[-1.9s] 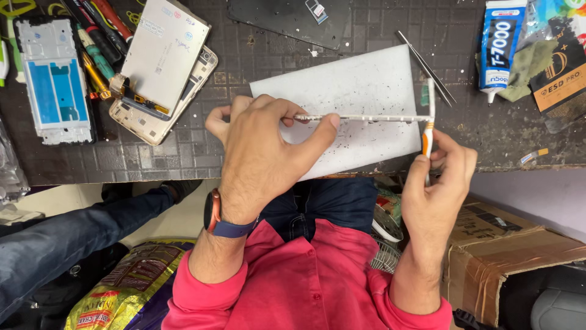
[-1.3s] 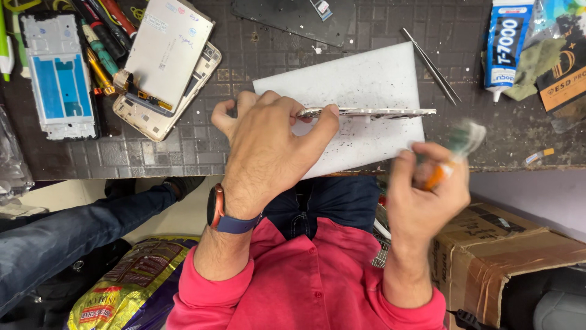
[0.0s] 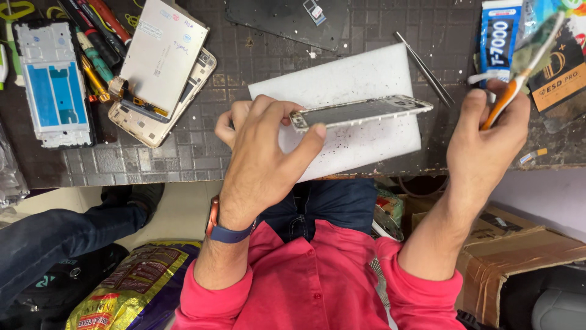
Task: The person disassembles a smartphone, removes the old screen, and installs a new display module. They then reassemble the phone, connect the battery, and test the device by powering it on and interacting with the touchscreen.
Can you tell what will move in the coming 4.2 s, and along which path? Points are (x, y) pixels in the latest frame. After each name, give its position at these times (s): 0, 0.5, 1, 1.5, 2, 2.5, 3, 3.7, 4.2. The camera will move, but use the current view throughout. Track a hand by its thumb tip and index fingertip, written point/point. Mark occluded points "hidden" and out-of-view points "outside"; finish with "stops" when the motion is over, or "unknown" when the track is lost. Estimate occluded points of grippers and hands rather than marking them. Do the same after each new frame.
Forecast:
smartphone chassis with motherboard: (362, 113) (348, 120) (337, 117) (345, 124) stops
orange and white toothbrush: (517, 81) (365, 146) (420, 93) (457, 55) (471, 72) stops
black display module with orange flex cable: hidden hidden hidden hidden hidden hidden hidden (416, 188) (469, 261)
bubble wrap sleeve: hidden hidden hidden hidden hidden hidden outside (419, 187) (472, 261)
small white cap: (477, 79) (430, 50) stops
left hand: (322, 135)/(303, 114) (316, 164)/(297, 104) (299, 165)/(276, 106) (290, 170)/(269, 98) outside outside outside (343, 209)/(371, 155) (370, 199)/(395, 184)
right hand: (479, 98)/(487, 93) (377, 163)/(385, 122) (436, 123)/(448, 93) (460, 88)/(472, 67) (462, 91)/(459, 82) (468, 87)/(465, 85) (480, 97)/(479, 92) (432, 257)/(462, 118) outside/(550, 187)

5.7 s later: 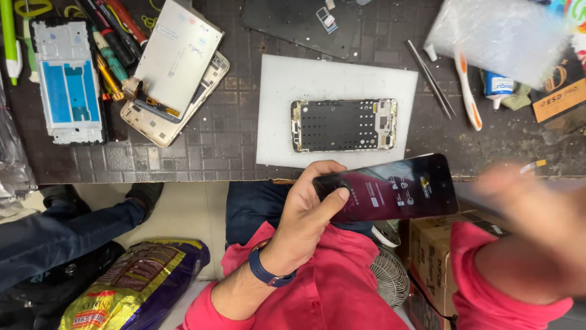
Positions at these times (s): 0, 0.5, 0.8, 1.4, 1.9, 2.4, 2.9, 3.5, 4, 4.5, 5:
smartphone chassis with motherboard: (343, 126) (343, 126) (343, 126) (343, 126) (343, 126) (343, 126) (338, 125) (298, 138) (250, 183) (280, 185) (299, 151)
black display module with orange flex cable: (386, 190) (368, 200) (369, 209) (457, 172) (487, 162) (519, 173) (522, 172) (509, 177) (416, 98) (435, 110) (487, 164)
white foam pad: (335, 115) (335, 115) (335, 115) (335, 115) (335, 115) (335, 115) (335, 115) (312, 116) (307, 117) (341, 115) (341, 115)
left hand: (347, 193)/(346, 171) (340, 202)/(340, 176) (342, 211)/(341, 178) (315, 190)/(340, 174) (320, 190)/(314, 162) (309, 157)/(296, 83) (319, 158)/(290, 82) (284, 176)/(259, 97) (191, 218)/(180, 123) (215, 207)/(227, 112) (257, 172)/(276, 84)

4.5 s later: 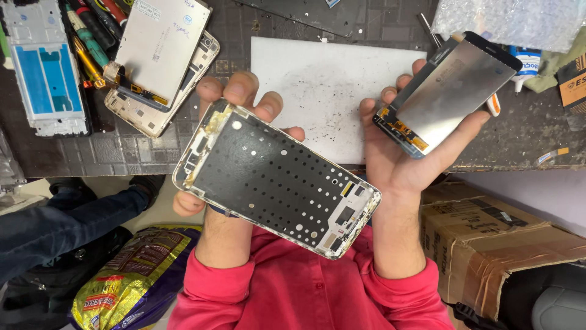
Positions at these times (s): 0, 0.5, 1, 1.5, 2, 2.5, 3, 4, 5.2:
smartphone chassis with motherboard: (277, 179) (296, 142) (298, 135) (303, 134) (306, 134) (306, 132) (311, 136) (316, 144) (313, 144)
black display module with orange flex cable: (447, 94) (504, 158) (523, 202) (535, 230) (520, 225) (493, 221) (483, 214) (324, 144) (315, 143)
left hand: (203, 207)/(210, 103) (245, 170)/(265, 69) (258, 168)/(273, 61) (262, 169)/(271, 62) (267, 165)/(277, 62) (268, 167)/(280, 62) (279, 172)/(294, 71) (291, 189)/(303, 91) (283, 183)/(290, 84)
right hand: (491, 116)/(420, 73) (456, 214)/(488, 124) (500, 239)/(510, 153) (500, 274)/(542, 175) (485, 270)/(528, 175) (430, 244)/(482, 165) (421, 240)/(477, 160) (315, 196)/(356, 119) (299, 196)/(326, 121)

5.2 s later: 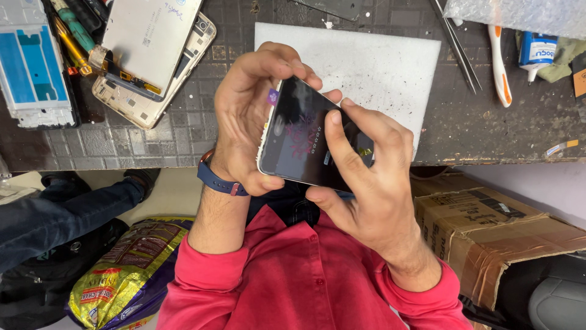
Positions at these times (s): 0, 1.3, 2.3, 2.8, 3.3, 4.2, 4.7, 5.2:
smartphone chassis with motherboard: (313, 138) (312, 111) (323, 90) (319, 94) (323, 94) (324, 94) (327, 97) (314, 111)
left hand: (283, 180)/(289, 73) (228, 83)/(350, 66) (267, 83)/(337, 53) (275, 94)/(334, 55) (288, 105)/(334, 55) (288, 110)/(332, 54) (288, 116)/(336, 59) (240, 79)/(339, 65)
right hand: (299, 192)/(327, 113) (427, 136)/(366, 120) (329, 141)/(330, 115) (316, 135)/(328, 103) (328, 132)/(334, 108) (325, 132)/(337, 114) (325, 135)/(335, 115) (355, 144)/(388, 115)

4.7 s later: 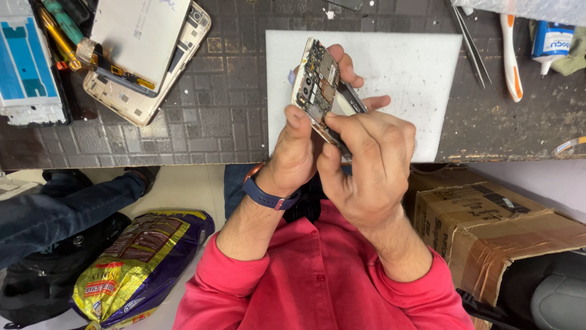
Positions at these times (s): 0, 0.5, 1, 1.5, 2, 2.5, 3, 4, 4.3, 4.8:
smartphone chassis with motherboard: (328, 95) (315, 109) (332, 111) (322, 109) (322, 109) (321, 111) (319, 111) (335, 107) (328, 109) (324, 115)
used adhesive strip: hidden (339, 146) (350, 149) (344, 146) (335, 147) (355, 157) (446, 128) (415, 96) stops
left hand: (288, 115)/(338, 55) (239, 76)/(340, 61) (305, 99)/(363, 48) (303, 105)/(354, 52) (317, 104)/(356, 56) (311, 84)/(355, 58) (287, 84)/(356, 55) (281, 92)/(360, 55) (270, 80)/(355, 53) (268, 76)/(348, 48)
right hand: (325, 134)/(336, 114) (356, 144)/(391, 114) (374, 137)/(361, 131) (355, 150)/(395, 123) (337, 148)/(345, 142) (363, 154)/(360, 157) (460, 122)/(465, 114) (310, 158)/(324, 118) (312, 168)/(330, 130) (388, 128)/(413, 96)

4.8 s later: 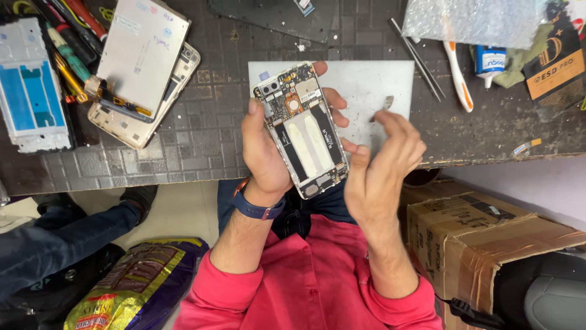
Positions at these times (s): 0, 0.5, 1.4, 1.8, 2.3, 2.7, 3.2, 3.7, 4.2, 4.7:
smartphone chassis with motherboard: (302, 130) (299, 118) (291, 121) (294, 119) (296, 120) (294, 116) stops
bubble wrap sleeve: (472, 18) (472, 18) (472, 18) (472, 18) (472, 10) (559, 16) (566, 47) (577, 39) hidden hidden
used adhesive strip: (385, 105) (385, 105) (373, 114) (418, 107) (429, 103) stops
blue T-7000 glue tube: (490, 58) (490, 58) (490, 58) (490, 58) (490, 58) (490, 58) (490, 58) (510, 19) (477, 14) (477, 14)
left hand: (250, 99)/(319, 72) (257, 84)/(316, 51) (261, 91)/(308, 55) (265, 91)/(311, 54) (268, 95)/(312, 57) (269, 91)/(312, 55) (273, 90)/(316, 54) (274, 91)/(316, 55) (270, 90)/(315, 54) (268, 92)/(313, 54)
right hand: (361, 139)/(380, 110) (348, 160)/(369, 125) (361, 130)/(366, 126) (437, 121)/(432, 114) (467, 67)/(485, 19) (579, 30)/(573, 12) (503, 74)/(541, 52) (527, 60)/(531, 51) (513, 45)/(577, 5) (546, 32)/(574, 9)

